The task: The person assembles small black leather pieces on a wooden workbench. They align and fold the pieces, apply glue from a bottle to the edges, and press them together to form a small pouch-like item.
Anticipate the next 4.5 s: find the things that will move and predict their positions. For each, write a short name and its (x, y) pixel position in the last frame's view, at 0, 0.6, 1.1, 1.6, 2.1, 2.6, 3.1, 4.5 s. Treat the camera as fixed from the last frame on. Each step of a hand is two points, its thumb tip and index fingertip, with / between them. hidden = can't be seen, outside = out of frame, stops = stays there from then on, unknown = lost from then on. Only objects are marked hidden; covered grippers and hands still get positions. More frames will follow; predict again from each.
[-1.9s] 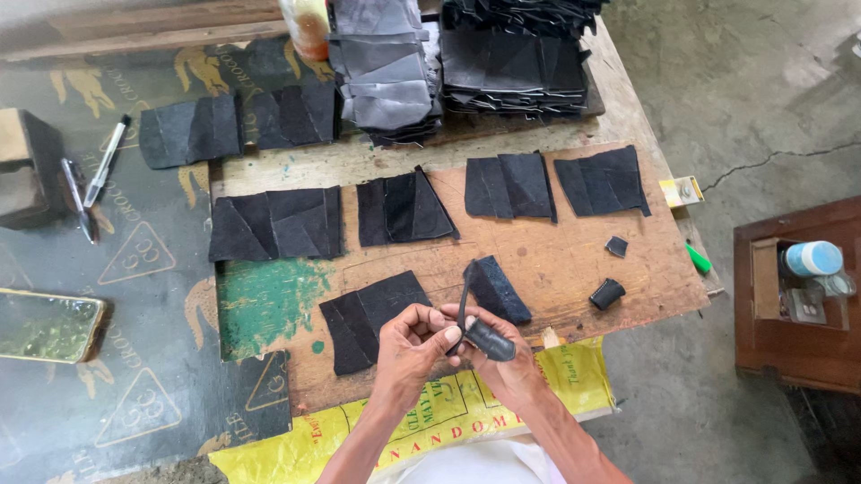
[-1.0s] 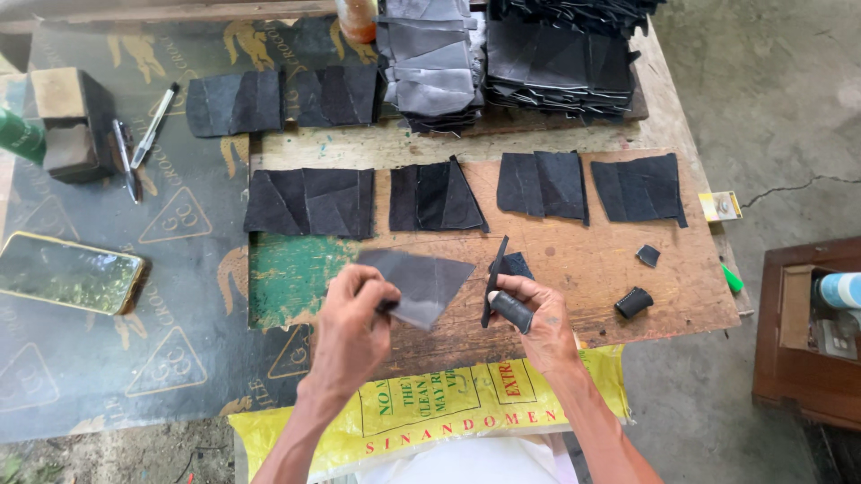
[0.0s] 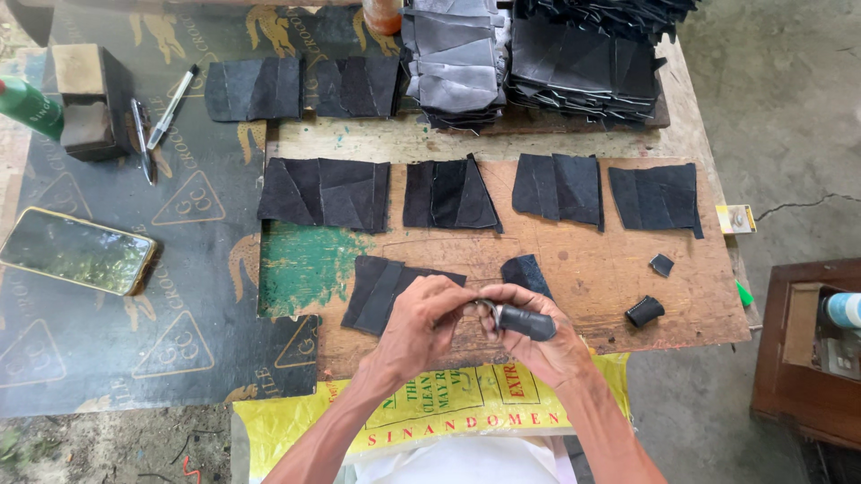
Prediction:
black leather patchwork panel: (390, 294) (390, 294) (390, 294) (390, 294) (390, 294) (390, 294) (390, 294) (393, 313)
thin black leather strip: (482, 304) (485, 306) (477, 304) (474, 280) (489, 297) (478, 282) (489, 311) (467, 303)
rolled black leather sleeve: (526, 323) (506, 302) (499, 301) (510, 304) (530, 306) (515, 315) (551, 312) (607, 299)
left hand: (460, 310)/(478, 293) (463, 301)/(459, 293) (477, 303)/(467, 292) (489, 299)/(482, 291) (502, 307)/(499, 277) (493, 297)/(487, 292) (494, 307)/(494, 302) (423, 288)/(430, 268)
right hand: (526, 320)/(491, 296) (497, 292)/(501, 278) (487, 287)/(497, 269) (496, 290)/(492, 266) (525, 283)/(508, 267) (502, 299)/(477, 296) (534, 316)/(533, 295) (469, 302)/(470, 262)

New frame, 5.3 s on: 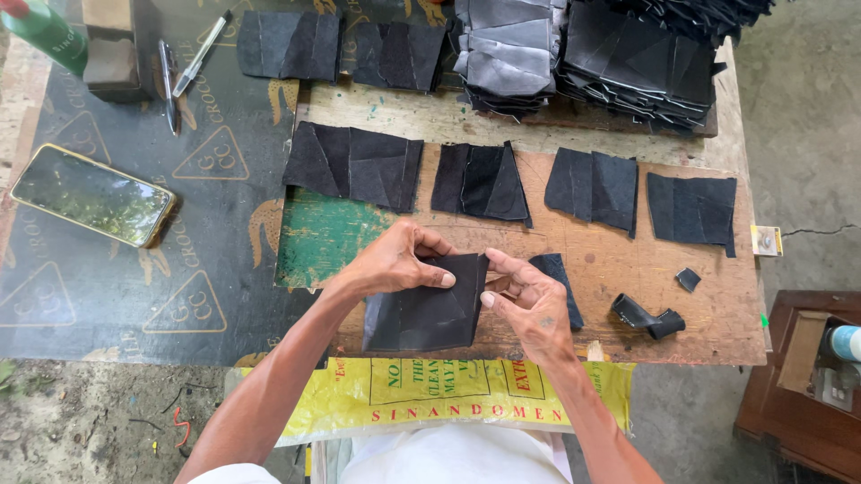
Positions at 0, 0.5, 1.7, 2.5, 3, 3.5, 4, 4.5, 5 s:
black leather patchwork panel: (424, 307) (417, 299) (376, 274) (401, 265) (410, 258) (415, 257) stops
thin black leather strip: (479, 296) (476, 294) (494, 286) (538, 248) (493, 249) (487, 251) (484, 253) stops
left hand: (450, 284)/(459, 260) (447, 277)/(453, 253) (412, 310)/(391, 274) (444, 302)/(423, 267) (452, 300)/(436, 264) (454, 297)/(438, 262) (453, 294)/(435, 256) (456, 297)/(437, 259) (465, 297)/(436, 257)
right hand: (484, 298)/(491, 252) (470, 291)/(483, 246) (502, 282)/(497, 240) (528, 274)/(535, 264) (495, 289)/(497, 259) (483, 303)/(490, 259) (483, 298)/(488, 256) (492, 297)/(484, 258) (495, 293)/(487, 257)

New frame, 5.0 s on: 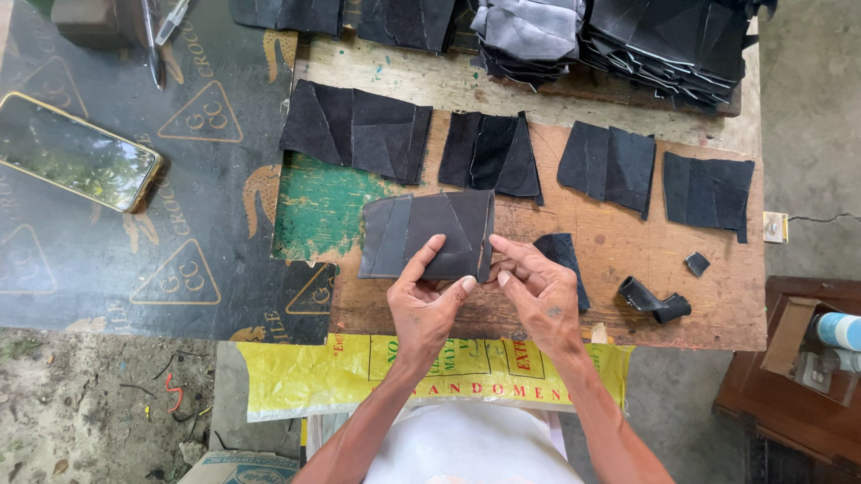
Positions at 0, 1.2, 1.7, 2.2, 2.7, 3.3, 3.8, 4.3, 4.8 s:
black leather patchwork panel: (425, 235) (424, 238) (422, 238) (417, 242) (396, 232) (402, 228) (401, 220) (400, 250) (406, 259)
thin black leather strip: (488, 237) (486, 241) (484, 242) (497, 230) (455, 260) (501, 292) (473, 303) (480, 280) (474, 262)
left hand: (470, 279)/(442, 236) (467, 280)/(445, 239) (460, 277)/(443, 240) (467, 282)/(439, 241) (451, 269)/(422, 232) (433, 261)/(421, 232) (457, 258)/(424, 220) (439, 281)/(424, 251) (442, 291)/(427, 259)
right hand: (502, 276)/(495, 238) (489, 280)/(493, 239) (505, 263)/(503, 235) (495, 257)/(498, 247) (484, 286)/(488, 261) (507, 275)/(513, 238) (474, 284)/(477, 271) (484, 266)/(490, 235) (479, 262)/(493, 222)

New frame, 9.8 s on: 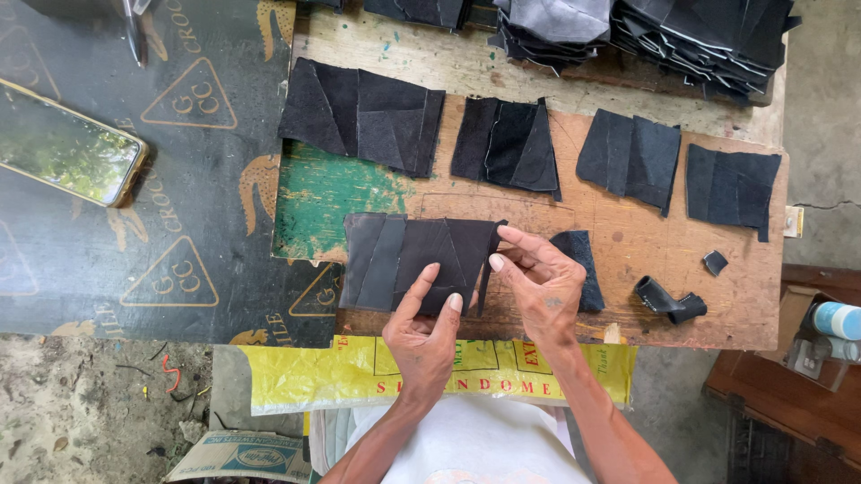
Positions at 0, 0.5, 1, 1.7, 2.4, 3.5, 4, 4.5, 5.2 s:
black leather patchwork panel: (416, 262) (416, 261) (416, 260) (416, 252) (412, 248) (413, 238) stops
left hand: (455, 300)/(437, 266) (457, 299)/(438, 265) (458, 299)/(438, 263) (458, 274)/(441, 264) (457, 269)/(437, 256) (461, 261)/(439, 242) (461, 263)/(439, 244) (460, 264)/(435, 242) (467, 267)/(440, 245)
right hand: (493, 262)/(504, 229) (495, 260)/(507, 235) (495, 263)/(506, 230) (500, 253)/(508, 235) (504, 252)/(518, 239) (488, 266)/(498, 232) stops

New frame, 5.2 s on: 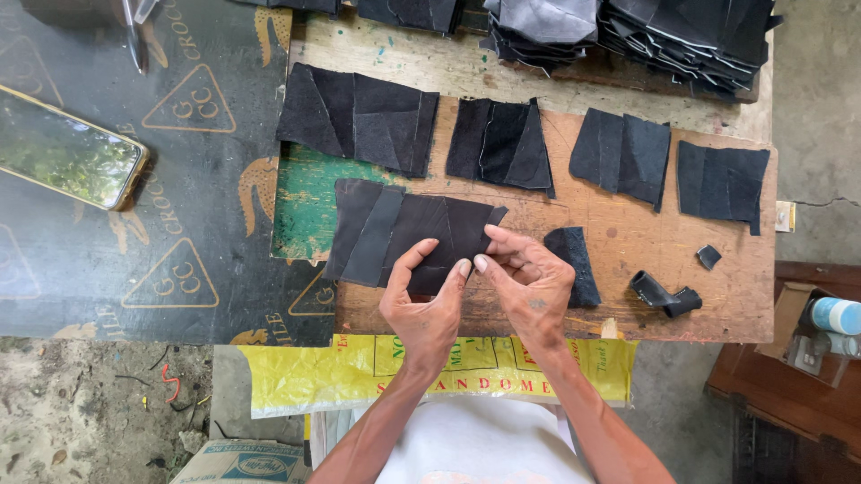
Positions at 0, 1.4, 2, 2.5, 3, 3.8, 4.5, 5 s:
black leather patchwork panel: (409, 238) (419, 227) (418, 227) (416, 227) (419, 229) (418, 221) stops
thin black leather strip: (480, 247) (482, 232) (480, 233) (480, 234) (484, 231) (481, 222) (481, 220) (489, 218)
left hand: (464, 263)/(436, 242) (463, 252)/(436, 221) (460, 249)/(435, 221) (461, 249)/(434, 222) (467, 251)/(437, 222) (451, 246)/(433, 213) (465, 250)/(439, 211) (443, 260)/(439, 211)
right hand: (480, 260)/(492, 227) (479, 263)/(486, 227) (479, 266)/(483, 237) (478, 267)/(482, 239) (489, 250)/(497, 231) (493, 245)/(494, 231) (478, 263)/(481, 230) (495, 253)/(485, 230)

